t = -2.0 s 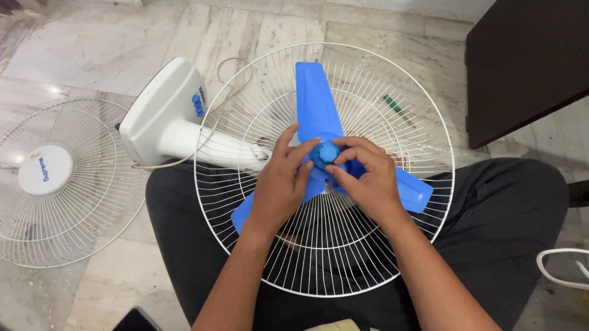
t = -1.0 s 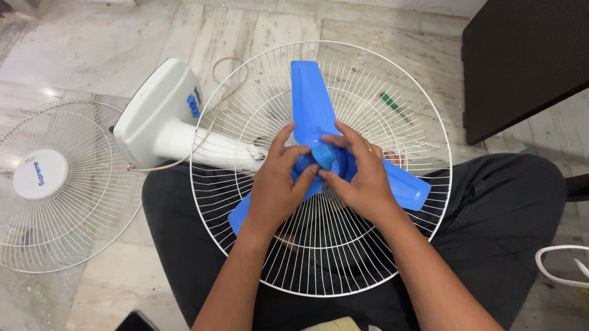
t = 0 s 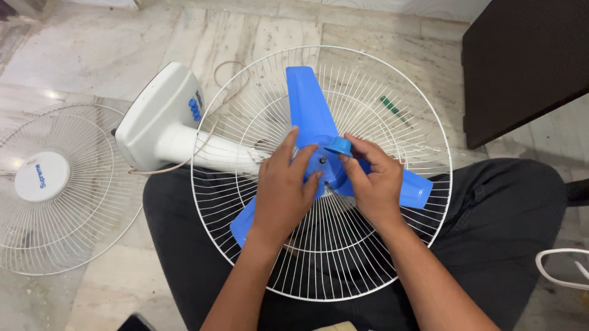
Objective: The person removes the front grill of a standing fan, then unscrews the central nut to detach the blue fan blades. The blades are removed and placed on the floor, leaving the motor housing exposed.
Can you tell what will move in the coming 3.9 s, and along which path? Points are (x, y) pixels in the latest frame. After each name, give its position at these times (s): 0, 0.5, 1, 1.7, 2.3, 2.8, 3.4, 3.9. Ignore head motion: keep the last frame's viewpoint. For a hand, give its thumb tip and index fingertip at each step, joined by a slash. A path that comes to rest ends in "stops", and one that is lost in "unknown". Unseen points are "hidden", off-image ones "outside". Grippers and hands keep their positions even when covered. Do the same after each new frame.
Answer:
blue blade cap nut: (339, 147) (341, 161) (335, 163) (363, 144) (510, 20) (421, 101) (418, 97) (415, 94)
left hand: (320, 174)/(314, 144) (341, 164)/(340, 149) (322, 163)/(326, 157) (354, 146)/(353, 136) (520, 3)/outside (424, 80)/(425, 79) (416, 94)/(417, 94) (443, 44)/(446, 29)
right hand: (344, 157)/(347, 136) (347, 160)/(347, 150) (341, 162)/(337, 144) (362, 152)/(368, 125) (541, 18)/outside (436, 96)/(434, 99) (430, 93)/(429, 99) (470, 40)/(465, 43)

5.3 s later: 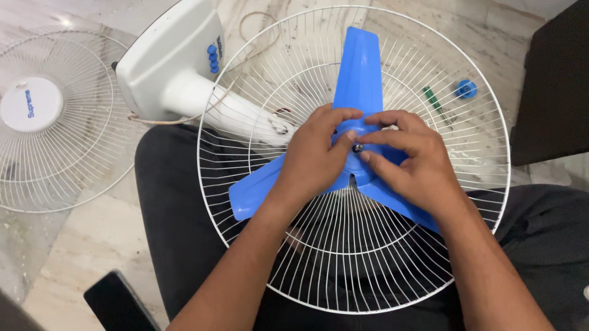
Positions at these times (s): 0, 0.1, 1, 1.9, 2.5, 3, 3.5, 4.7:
blue three-blade fan propeller: (357, 149) (361, 149) (368, 151) (370, 148) (369, 151) (371, 151) (367, 150) (362, 151)
right hand: (366, 158)/(362, 137) (367, 163)/(362, 139) (359, 158)/(372, 129) (363, 156)/(372, 134) (362, 159)/(370, 136) (368, 157)/(373, 134) (366, 151)/(373, 136) (380, 142)/(374, 131)

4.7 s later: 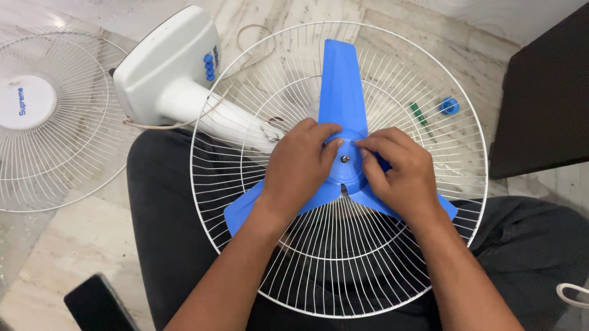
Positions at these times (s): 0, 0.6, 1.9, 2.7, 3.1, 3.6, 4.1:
blue three-blade fan propeller: (345, 160) (345, 157) (346, 162) (344, 154) (350, 153) (387, 119) outside
left hand: (340, 142)/(338, 129) (340, 138)/(338, 125) (346, 162)/(342, 127) (345, 151)/(340, 122) (333, 161)/(345, 125) (365, 148)/(377, 118) outside
right hand: (364, 153)/(359, 143) (369, 147)/(364, 137) (340, 193)/(345, 140) (352, 183)/(351, 150) (360, 183)/(353, 160) (465, 147)/(470, 135) outside

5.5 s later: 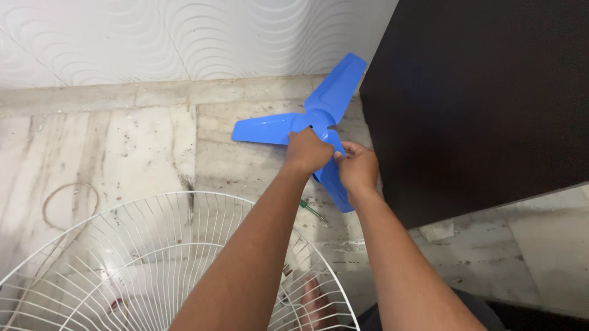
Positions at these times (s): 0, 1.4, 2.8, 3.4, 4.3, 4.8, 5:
blue three-blade fan propeller: (313, 126) (306, 168) stops
white fan body with rear wire grill: (120, 313) (120, 313) (120, 313) (120, 313) (126, 312) (121, 301) (114, 290)
white plastic grill lock nut: outside outside outside outside outside outside (160, 322)
left hand: (329, 145)/(325, 142) outside/(141, 326) outside outside outside outside outside
right hand: (335, 154)/(335, 146) outside outside outside outside outside outside/(152, 329)

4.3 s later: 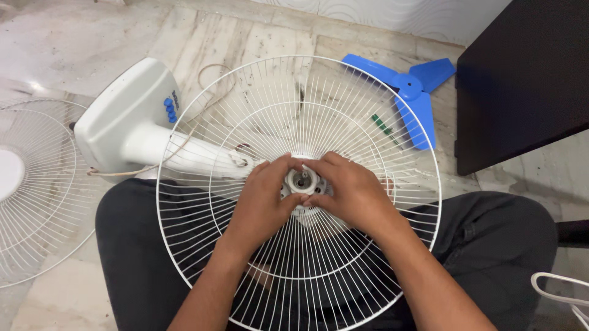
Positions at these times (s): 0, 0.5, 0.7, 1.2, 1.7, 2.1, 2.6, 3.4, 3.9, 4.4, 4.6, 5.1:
white fan body with rear wire grill: (239, 165) (237, 177) (231, 179) (236, 164) (238, 166) (220, 169) (235, 156) (241, 144) (239, 148) (239, 144) (237, 138) (239, 138)
white plastic grill lock nut: (302, 180) (301, 178) (301, 169) (301, 162) (301, 168) (302, 172) (304, 161) (304, 151) (304, 158) (306, 158) (307, 150) (302, 153)
left hand: (306, 198)/(301, 167) (308, 189)/(303, 164) (307, 182)/(302, 158) (308, 169)/(305, 146) (307, 172)/(304, 149) (296, 158)/(294, 137) (284, 172)/(280, 143) (293, 165)/(296, 134) (294, 169)/(294, 142) (292, 174)/(296, 141) (291, 168)/(295, 136) (296, 164)/(293, 129)
right hand: (306, 208)/(303, 164) (305, 195)/(307, 159) (305, 186)/(312, 152) (305, 176)/(318, 147) (310, 181)/(318, 152) (318, 186)/(329, 154) (310, 170)/(319, 136) (299, 171)/(321, 141) (294, 173)/(318, 147) (309, 177)/(310, 136) (312, 170)/(316, 132) (298, 170)/(300, 126)

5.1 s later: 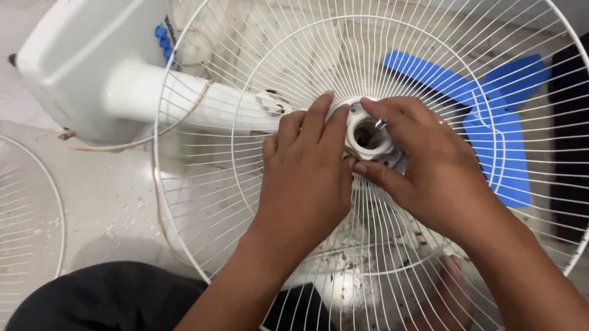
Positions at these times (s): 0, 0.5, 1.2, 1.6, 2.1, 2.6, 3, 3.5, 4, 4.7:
left hand: (347, 164)/(344, 111) (344, 166)/(336, 116) (365, 170)/(343, 120) (359, 168)/(351, 118) (340, 161)/(350, 115) (341, 165)/(350, 116) (346, 164)/(351, 119) (346, 169)/(345, 124) (348, 174)/(341, 118) (357, 174)/(346, 121)
right hand: (351, 173)/(359, 102) (365, 170)/(359, 114) (365, 158)/(395, 111) (362, 169)/(396, 103) (357, 169)/(384, 104) (355, 172)/(386, 100) (349, 171)/(388, 101) (351, 173)/(406, 93) (366, 168)/(402, 87) (361, 172)/(399, 98)

